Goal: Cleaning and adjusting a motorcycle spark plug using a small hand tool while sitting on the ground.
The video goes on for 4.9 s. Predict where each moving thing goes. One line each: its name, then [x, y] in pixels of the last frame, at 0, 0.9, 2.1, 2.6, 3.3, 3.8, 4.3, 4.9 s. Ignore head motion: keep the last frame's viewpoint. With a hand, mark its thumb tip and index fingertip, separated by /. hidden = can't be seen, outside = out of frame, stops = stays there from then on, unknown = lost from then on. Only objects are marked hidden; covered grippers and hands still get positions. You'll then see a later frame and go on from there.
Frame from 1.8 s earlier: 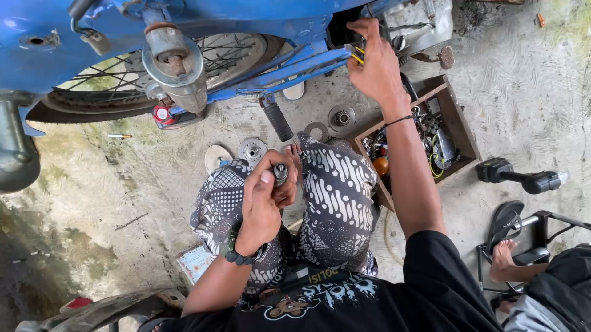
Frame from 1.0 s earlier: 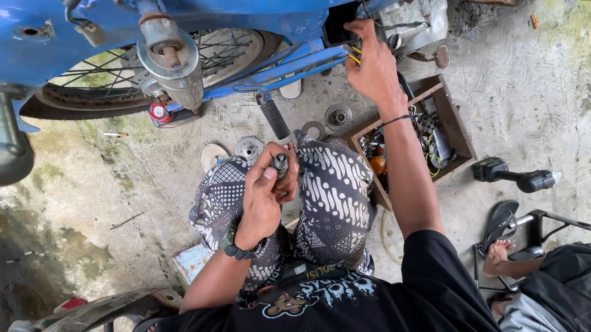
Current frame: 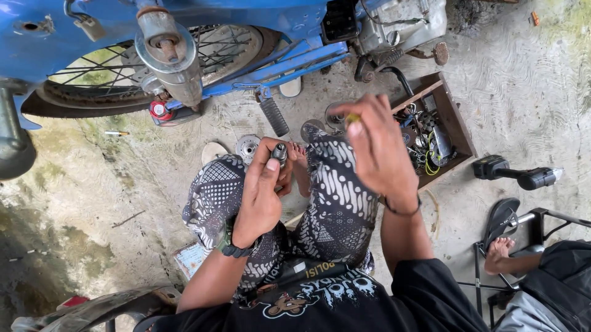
spark plug: [279, 153] [329, 183] [336, 176] [335, 150] [333, 146] [331, 158] [330, 154] [336, 172]
yellow utility knife: [352, 119] [348, 186] [358, 177] [359, 148] [367, 141] [360, 149] [360, 149] [365, 168]
left hand: [270, 159]/[295, 158] [322, 180]/[343, 177] [325, 170]/[347, 167] [330, 145]/[348, 156] [332, 154]/[340, 138] [320, 160]/[348, 146] [328, 159]/[332, 145] [319, 173]/[353, 165]
right hand: [353, 121]/[330, 111] [336, 197]/[323, 165] [349, 187]/[335, 164] [347, 156]/[335, 134] [352, 150]/[339, 127] [344, 159]/[333, 136] [345, 158]/[333, 137] [351, 179]/[337, 157]

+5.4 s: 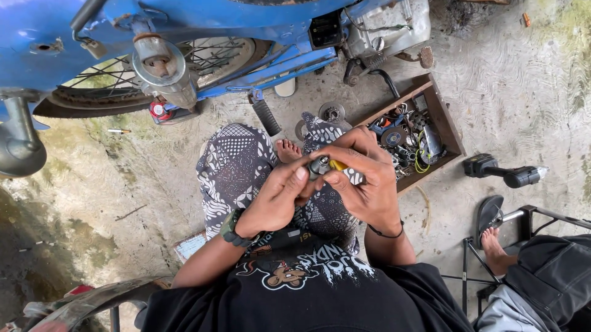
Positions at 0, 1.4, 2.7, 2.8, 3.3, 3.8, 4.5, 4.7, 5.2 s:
spark plug: [319, 166] [300, 142] [280, 138] [277, 139] [258, 142] [260, 139] [262, 140] [263, 141] [275, 142]
yellow utility knife: [338, 165] [330, 132] [304, 143] [300, 146] [341, 51] [339, 51] [350, 60] [355, 70] [303, 142]
left hand: [300, 171]/[328, 160] [294, 146]/[310, 146] [269, 142]/[287, 141] [273, 143]/[291, 144] [258, 148]/[270, 149] [261, 144]/[271, 145] [263, 146]/[273, 146] [263, 147]/[273, 146] [265, 144]/[287, 144]
right hand: [326, 177]/[313, 155] [312, 151]/[310, 96] [288, 145]/[279, 124] [280, 151]/[276, 130] [345, 60]/[338, 29] [342, 60]/[338, 27] [349, 69]/[347, 41] [335, 70]/[345, 61] [288, 148]/[287, 137]

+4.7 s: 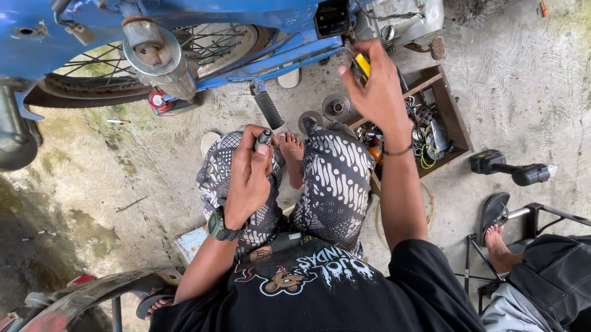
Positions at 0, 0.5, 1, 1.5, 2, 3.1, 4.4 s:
spark plug: [263, 139] [275, 140] [281, 142] [283, 145] [283, 146] [282, 164] [283, 183]
yellow utility knife: [362, 64] [306, 141] [306, 148] [307, 147] [307, 146] [302, 158] [305, 193]
left hand: [263, 147]/[274, 145] [265, 143]/[289, 143] [274, 145]/[294, 144] [282, 148]/[293, 155] [283, 145]/[292, 155] [276, 161]/[285, 180] [282, 194]/[288, 186]
right hand: [341, 63]/[351, 54] [290, 149]/[289, 135] [286, 153]/[285, 130] [287, 153]/[284, 135] [292, 152]/[287, 136] [289, 168]/[284, 154] [287, 200]/[282, 180]

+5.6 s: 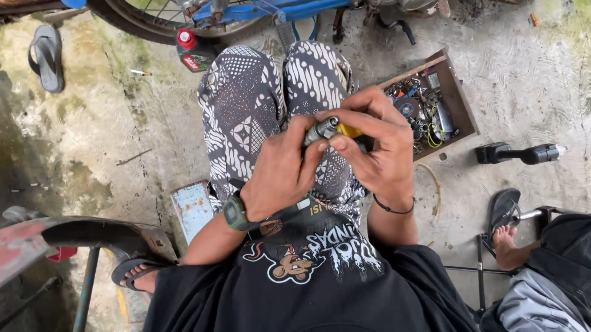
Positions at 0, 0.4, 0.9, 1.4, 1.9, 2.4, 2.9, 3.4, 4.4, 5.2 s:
spark plug: [320, 131] [330, 154] [333, 162] [325, 155] [333, 175] [343, 195] [350, 197] [330, 187] stops
yellow utility knife: [350, 130] [354, 154] [358, 162] [359, 166] [365, 178] [376, 187] [378, 198] [369, 200] stops
left hand: [325, 144]/[320, 132] [313, 157]/[351, 152] [318, 165]/[342, 190] [329, 168]/[318, 144] [331, 191]/[339, 166] [336, 187]/[344, 217] [340, 218]/[367, 196] [336, 204]/[336, 174] [335, 195]/[330, 169] [337, 196]/[331, 169]
right hand: [331, 136]/[320, 115] [340, 167]/[329, 142] [350, 177]/[329, 150] [338, 178]/[334, 138] [352, 195]/[341, 159] [369, 206]/[350, 167] [369, 219]/[345, 175] [353, 217]/[346, 170] stops

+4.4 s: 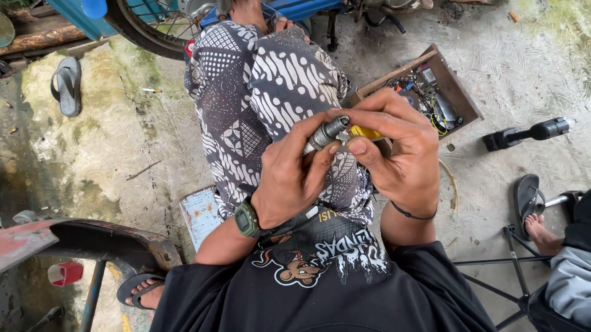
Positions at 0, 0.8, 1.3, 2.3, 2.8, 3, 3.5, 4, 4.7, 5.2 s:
left hand: [333, 145]/[327, 118] [336, 146]/[329, 117] [331, 145]/[334, 123] [336, 147]/[329, 118] [327, 143]/[334, 121] [326, 142]/[335, 121] [332, 148]/[321, 119] [329, 153]/[330, 127] [325, 155]/[335, 122] [330, 153]/[316, 131]
right hand: [350, 142]/[340, 110] [350, 141]/[338, 112] [351, 142]/[340, 112] [348, 141]/[337, 111] [349, 143]/[337, 110] [350, 141]/[337, 111] [348, 144]/[336, 113] [346, 147]/[334, 117] stops

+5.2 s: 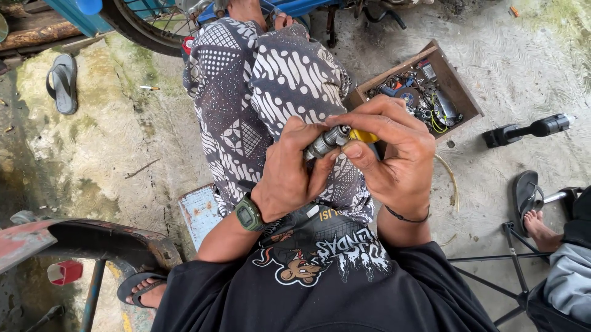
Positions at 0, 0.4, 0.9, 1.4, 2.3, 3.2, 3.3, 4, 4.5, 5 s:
spark plug: [327, 141] [329, 137] [328, 138] [329, 142] [332, 144] [337, 140] [336, 140] [337, 145] [341, 142] [333, 151]
left hand: [333, 153]/[318, 131] [316, 145]/[329, 126] [326, 153]/[344, 120] [336, 154]/[330, 126] [333, 160]/[346, 126] [329, 152]/[325, 176] [329, 156]/[337, 173] [343, 157]/[338, 139] [332, 152]/[344, 176] [330, 143]/[324, 179]
right hand: [347, 148]/[334, 121] [349, 146]/[333, 122] [349, 148]/[331, 118] [349, 149]/[330, 121] [352, 152]/[335, 122] [352, 150]/[335, 123] [353, 147]/[336, 122] [355, 154]/[337, 125] [353, 152]/[336, 125] [360, 156]/[337, 120]

